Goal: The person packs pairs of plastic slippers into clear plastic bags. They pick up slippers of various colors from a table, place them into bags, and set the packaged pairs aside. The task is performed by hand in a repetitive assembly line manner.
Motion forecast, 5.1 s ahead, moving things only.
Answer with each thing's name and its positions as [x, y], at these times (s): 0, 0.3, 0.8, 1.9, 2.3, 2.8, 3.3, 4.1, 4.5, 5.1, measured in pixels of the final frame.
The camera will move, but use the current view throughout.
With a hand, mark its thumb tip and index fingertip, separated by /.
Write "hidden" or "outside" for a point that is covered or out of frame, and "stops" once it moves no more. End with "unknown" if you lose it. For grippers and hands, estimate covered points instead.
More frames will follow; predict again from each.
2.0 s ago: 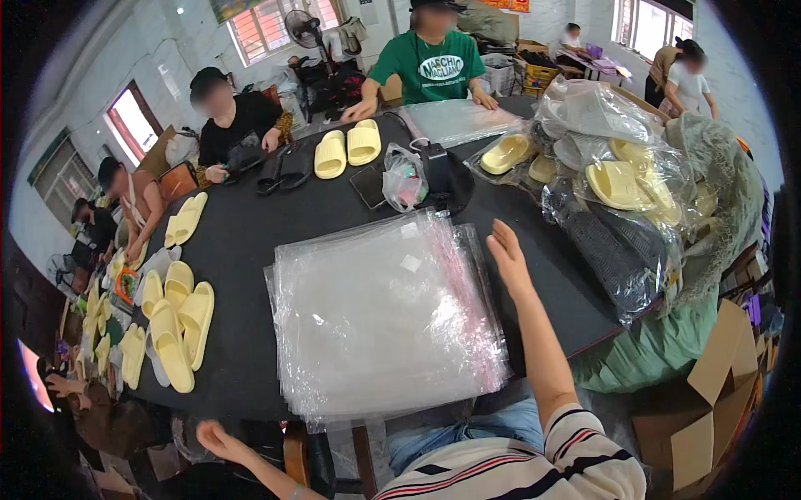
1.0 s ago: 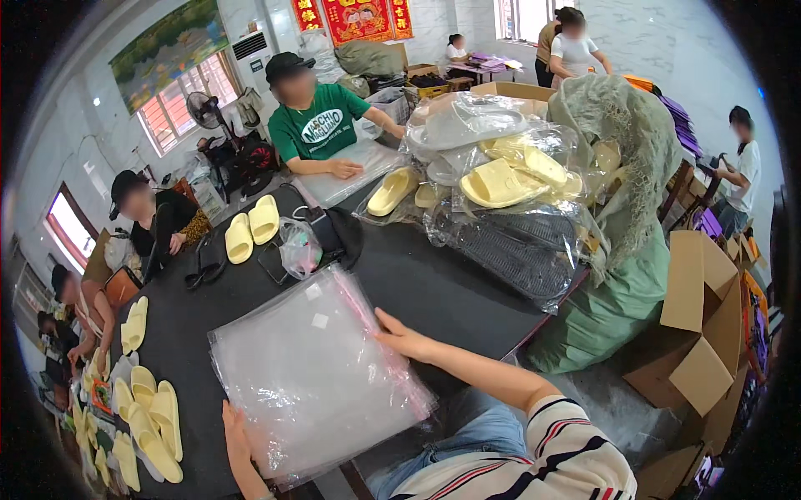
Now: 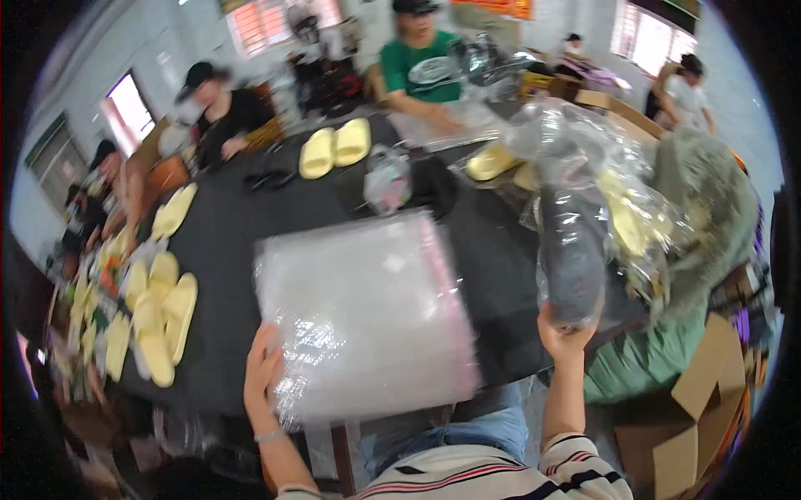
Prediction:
pair of black slippers: [572, 250] [374, 302] [373, 298] [382, 298] [363, 298] [444, 278] [488, 235] [355, 304] [359, 296] [268, 308]
clear plastic bag: [572, 237] [382, 299] [376, 298] [384, 301] [364, 298] [370, 300] [373, 304] [363, 308] [359, 309] [354, 310]
left hand: [277, 352]/[273, 328] [282, 349]/[275, 326] [273, 343]/[261, 315] [309, 313]/[305, 295] [299, 311]/[298, 296] [294, 312]/[296, 298] [302, 315]/[291, 293] [251, 317]/[251, 307] [354, 291]/[359, 277] [243, 311]/[240, 308]
right hand: [540, 307]/[576, 278] [402, 357]/[392, 330] [461, 264]/[456, 269] [427, 305]/[413, 275] [353, 310]/[367, 292] [461, 276]/[475, 268] [526, 245]/[530, 226] [437, 241]/[422, 248] [433, 249]/[425, 256] [429, 257]/[421, 260]

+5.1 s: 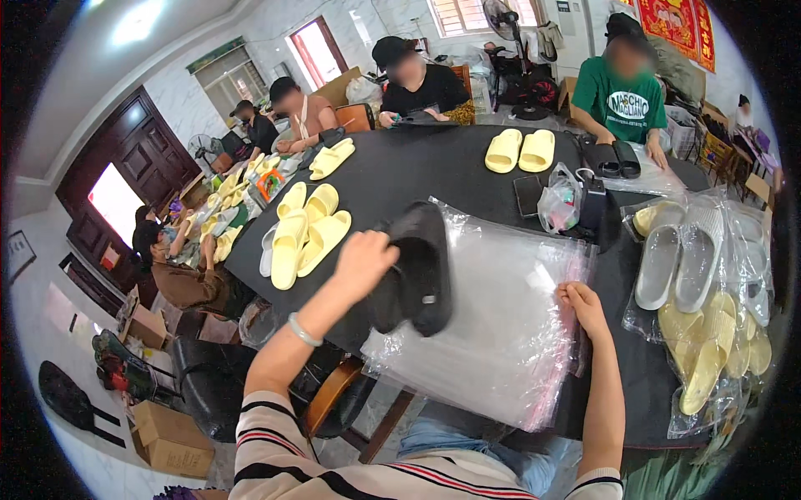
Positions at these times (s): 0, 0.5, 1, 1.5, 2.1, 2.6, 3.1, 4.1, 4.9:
pair of black slippers: [411, 269] [345, 245] [317, 229] [284, 215] stops
clear plastic bag: [482, 306] [485, 311] [494, 308] [497, 313] [493, 313] [499, 304] [499, 304] [499, 304] hidden
pair of light grey slippers: [678, 259] [678, 259] [678, 259] [678, 259] [678, 259] [679, 256] [684, 259] [658, 253] [490, 280]
clear plastic bag: [676, 265] [676, 265] [676, 265] [676, 265] [676, 265] [677, 261] [682, 265] [661, 249] [489, 284]
left hand: [388, 261]/[386, 258] [355, 288]/[346, 261] [346, 272]/[333, 258] [316, 255]/[303, 247] [330, 240]/[320, 229] [401, 279]/[397, 254] [409, 282]/[405, 255] [412, 287]/[406, 259] [422, 300]/[413, 262]
right hand: [568, 288]/[560, 288] [568, 292]/[562, 290] [574, 295]/[568, 292] [577, 295]/[572, 293] [577, 299]/[573, 292] [696, 305]/[712, 309] [665, 315]/[677, 306] [638, 256]/[648, 236] [537, 304]/[523, 278]

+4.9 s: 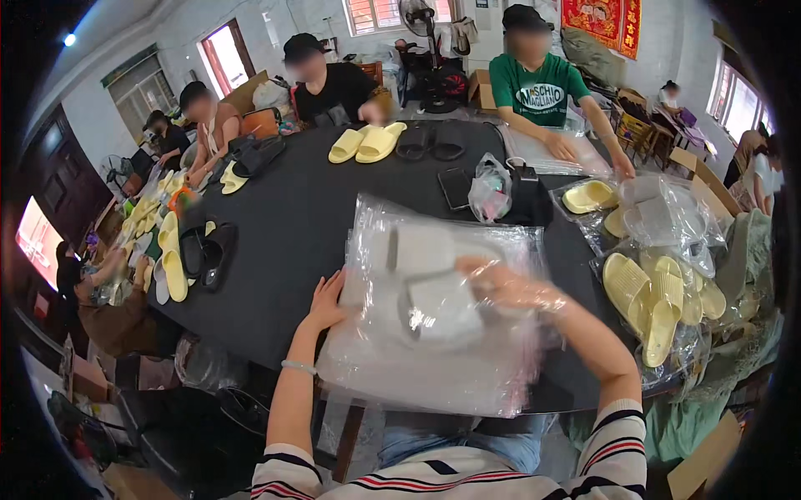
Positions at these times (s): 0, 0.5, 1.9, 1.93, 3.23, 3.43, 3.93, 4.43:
pair of light grey slippers: [441, 281] [449, 305] [449, 294] [447, 300] [246, 262] [247, 262] [246, 268] [246, 268]
clear plastic bag: [441, 285] [448, 302] [450, 309] [448, 308] [423, 313] [432, 308] [442, 305] [438, 310]
left hand: [363, 310]/[345, 271] [345, 283]/[333, 260] [362, 296]/[362, 277] [354, 290]/[358, 274] [246, 264]/[244, 261] [276, 290]/[269, 276] [335, 283]/[340, 272] [344, 296]/[327, 272]
right hand: [488, 296]/[470, 273] [456, 322]/[444, 318] [469, 295]/[462, 285] [463, 299]/[454, 289] [496, 295]/[493, 282] [501, 296]/[498, 282] [537, 265]/[554, 251] [497, 284]/[521, 258]

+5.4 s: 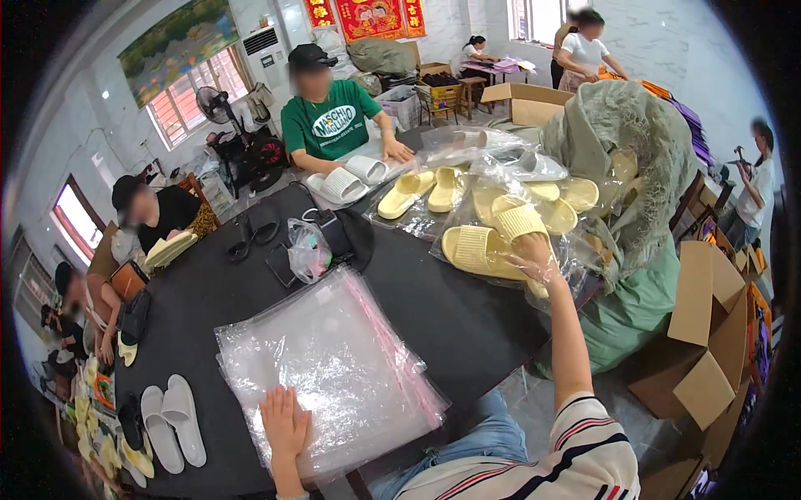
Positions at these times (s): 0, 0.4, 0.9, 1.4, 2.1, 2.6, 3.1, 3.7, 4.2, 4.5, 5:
pair of yellow slippers: [501, 244] [506, 220] [340, 323] [338, 350] [382, 330] [398, 330] [421, 280] [289, 359] [293, 357] [285, 349] [274, 347]
clear plastic bag: [507, 240] [513, 224] [326, 317] [324, 360] [316, 382] [324, 375] [326, 370] [324, 378] stops
left hand: [307, 413]/[289, 390] [309, 415]/[289, 392] [270, 405]/[273, 387] [278, 408]/[260, 388] [258, 414]/[246, 402] [259, 372]/[247, 351] [302, 366]/[277, 345] [232, 371]/[235, 354] [283, 384]/[274, 375] [291, 356]/[274, 339] [278, 350]/[271, 342]
right hand: [507, 257]/[514, 238] [513, 238]/[515, 223] [331, 286]/[327, 275] [344, 347]/[322, 338] [380, 327]/[369, 319] [398, 330]/[383, 322] [429, 274]/[431, 255] [305, 349]/[295, 330] [339, 341]/[335, 320] [336, 354]/[330, 319] [341, 348]/[332, 322]

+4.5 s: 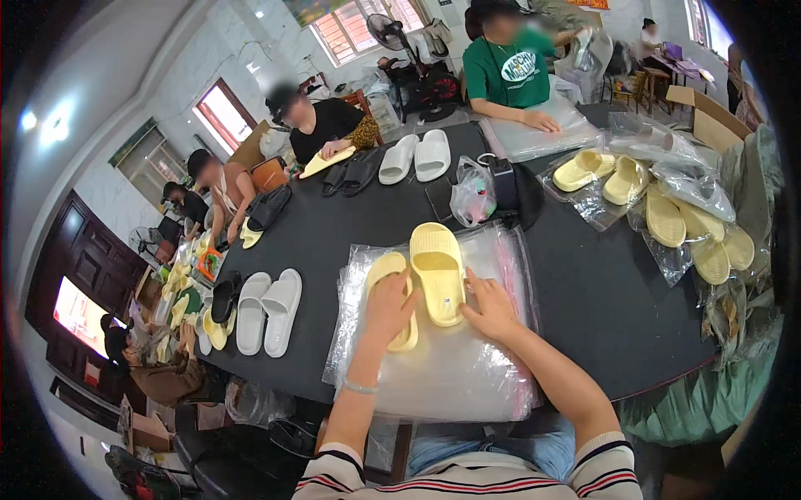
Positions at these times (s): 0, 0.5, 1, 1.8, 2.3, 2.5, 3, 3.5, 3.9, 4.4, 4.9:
pair of yellow slippers: [416, 285] [408, 278] [242, 298] stops
pair of light grey slippers: hidden hidden [592, 181] [592, 181] [615, 189] [622, 196] [623, 193] [408, 305] [418, 328] [429, 323] [455, 315]
clear plastic bag: hidden hidden [587, 188] [587, 188] [610, 193] [614, 196] [620, 185] [442, 273] [429, 314] [433, 319] [440, 322]
left hand: [417, 293]/[408, 271] [406, 282]/[403, 272] [231, 296]/[232, 288] [395, 311]/[383, 289] stops
right hand: [461, 307]/[471, 270] [470, 303]/[471, 274] [463, 308]/[462, 279] [468, 313]/[480, 279] [589, 236]/[590, 231] [568, 219]/[569, 206] [643, 136]/[632, 113] [505, 170]/[476, 157] [490, 263]/[487, 230] [477, 265]/[468, 244] [470, 318]/[456, 303]

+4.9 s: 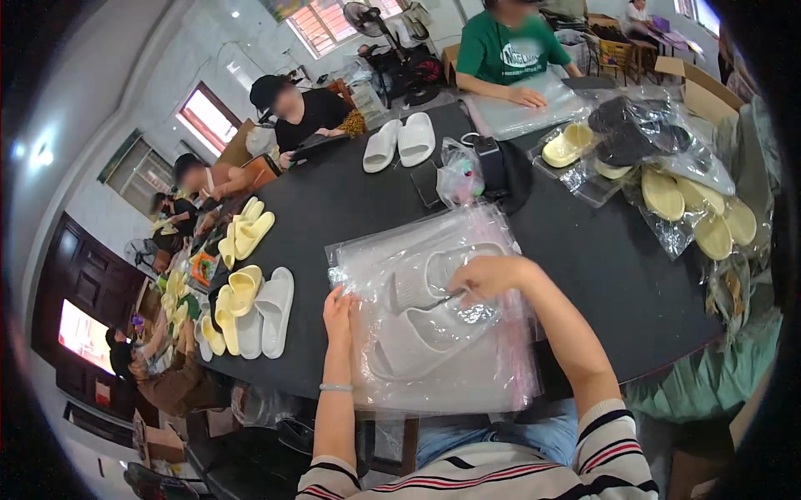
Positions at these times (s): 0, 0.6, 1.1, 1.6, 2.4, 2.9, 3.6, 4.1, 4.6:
pair of light grey slippers: [438, 312] [434, 330] [481, 301] [529, 216] [451, 312] [439, 313] [247, 316] [259, 309] [246, 305]
left hand: [347, 297]/[342, 287] [346, 290]/[333, 273] [388, 315]/[376, 288] [410, 323]/[390, 289] [421, 346]/[413, 316] [459, 285]/[447, 259] [245, 304]/[233, 286] [295, 312]/[274, 295] [279, 303]/[262, 293]
right hand: [465, 304]/[449, 289] [429, 342]/[405, 334] [479, 289]/[468, 289] [582, 214]/[575, 197] [479, 278]/[473, 268] [492, 278]/[491, 259] [473, 296]/[469, 278] stops

